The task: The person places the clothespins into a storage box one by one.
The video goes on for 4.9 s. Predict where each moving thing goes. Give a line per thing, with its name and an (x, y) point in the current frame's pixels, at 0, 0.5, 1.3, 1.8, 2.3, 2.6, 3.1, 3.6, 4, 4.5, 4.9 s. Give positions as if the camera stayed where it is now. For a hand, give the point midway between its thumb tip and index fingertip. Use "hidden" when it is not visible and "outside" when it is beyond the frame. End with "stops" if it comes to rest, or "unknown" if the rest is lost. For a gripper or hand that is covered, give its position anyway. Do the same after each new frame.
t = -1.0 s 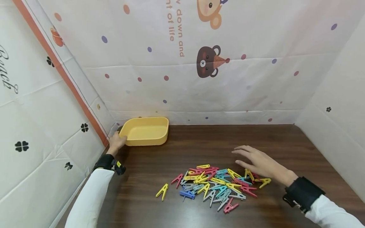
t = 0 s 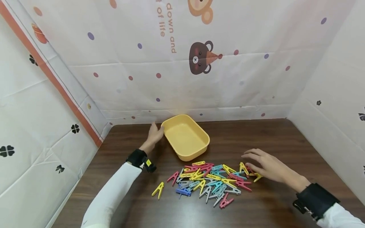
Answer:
yellow plastic storage box: (185, 137) (188, 138) (197, 139) (198, 139) hidden hidden hidden hidden (198, 137) stops
yellow clothespin: (243, 168) (243, 168) (243, 168) (241, 167) (239, 157) (225, 123) (215, 126) (205, 128) (198, 129) stops
left hand: (160, 124) (171, 136) (181, 132) (182, 133) unknown
right hand: (247, 163) (246, 164) (251, 169) (243, 170) (243, 156) (226, 124) (199, 122) (200, 128) (206, 121) (247, 184) (250, 179)

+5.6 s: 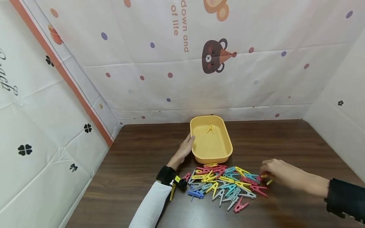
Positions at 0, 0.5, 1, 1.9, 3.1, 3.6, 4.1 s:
yellow clothespin: (268, 180) (242, 147) hidden hidden (213, 134) stops
right hand: (264, 181) (243, 147) (213, 115) (211, 122) (254, 200) (254, 197) unknown

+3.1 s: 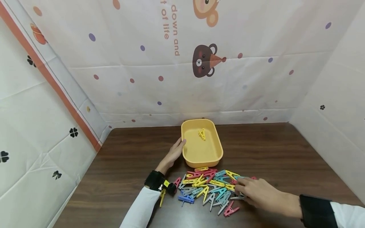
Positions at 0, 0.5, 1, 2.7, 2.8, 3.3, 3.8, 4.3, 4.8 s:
gray clothespin: (238, 198) (239, 198) hidden (194, 135) stops
red clothespin: (253, 179) (253, 179) (253, 179) (253, 179) (252, 180) (248, 186) (249, 185) (224, 139) (201, 127)

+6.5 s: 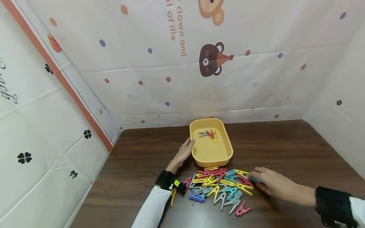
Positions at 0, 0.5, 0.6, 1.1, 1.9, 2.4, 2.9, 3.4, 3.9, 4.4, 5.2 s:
teal clothespin: (254, 180) (256, 180) (257, 180) (230, 134) (212, 133) (202, 132) stops
red clothespin: (264, 193) (264, 193) (264, 193) (264, 193) (264, 193) (264, 193) (261, 189) (255, 191) (251, 173) (207, 118) (209, 126)
right hand: (254, 186) (257, 185) (259, 184) (230, 136) (210, 125) (226, 133) (267, 198) (254, 195) (250, 174) (209, 121) (211, 127)

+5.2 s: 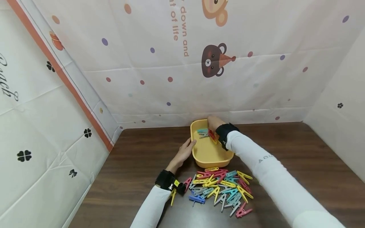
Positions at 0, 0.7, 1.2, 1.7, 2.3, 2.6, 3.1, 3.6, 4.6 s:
yellow clothespin: (245, 193) (245, 193) (245, 193) (245, 193) (245, 193) (248, 191) (214, 130) (212, 130) (207, 131)
right hand: (212, 127) (237, 185) (245, 197) (248, 197) (252, 196) (257, 193) (222, 134) (213, 128) (253, 174)

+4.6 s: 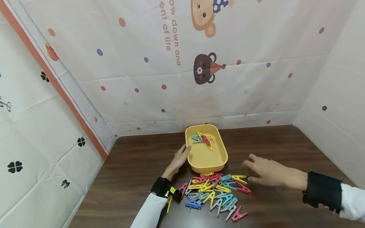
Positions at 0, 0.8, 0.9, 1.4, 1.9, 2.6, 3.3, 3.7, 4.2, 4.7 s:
yellow clothespin: (239, 179) (239, 182) (239, 181) (241, 183) (245, 177) (223, 153) (206, 135) stops
red clothespin: (243, 188) (243, 188) (243, 188) (243, 188) (243, 188) (243, 188) (243, 188) (243, 188) (245, 187) (245, 181)
right hand: (246, 176) (242, 187) (242, 187) (245, 189) (250, 172) (207, 133) (218, 133) unknown

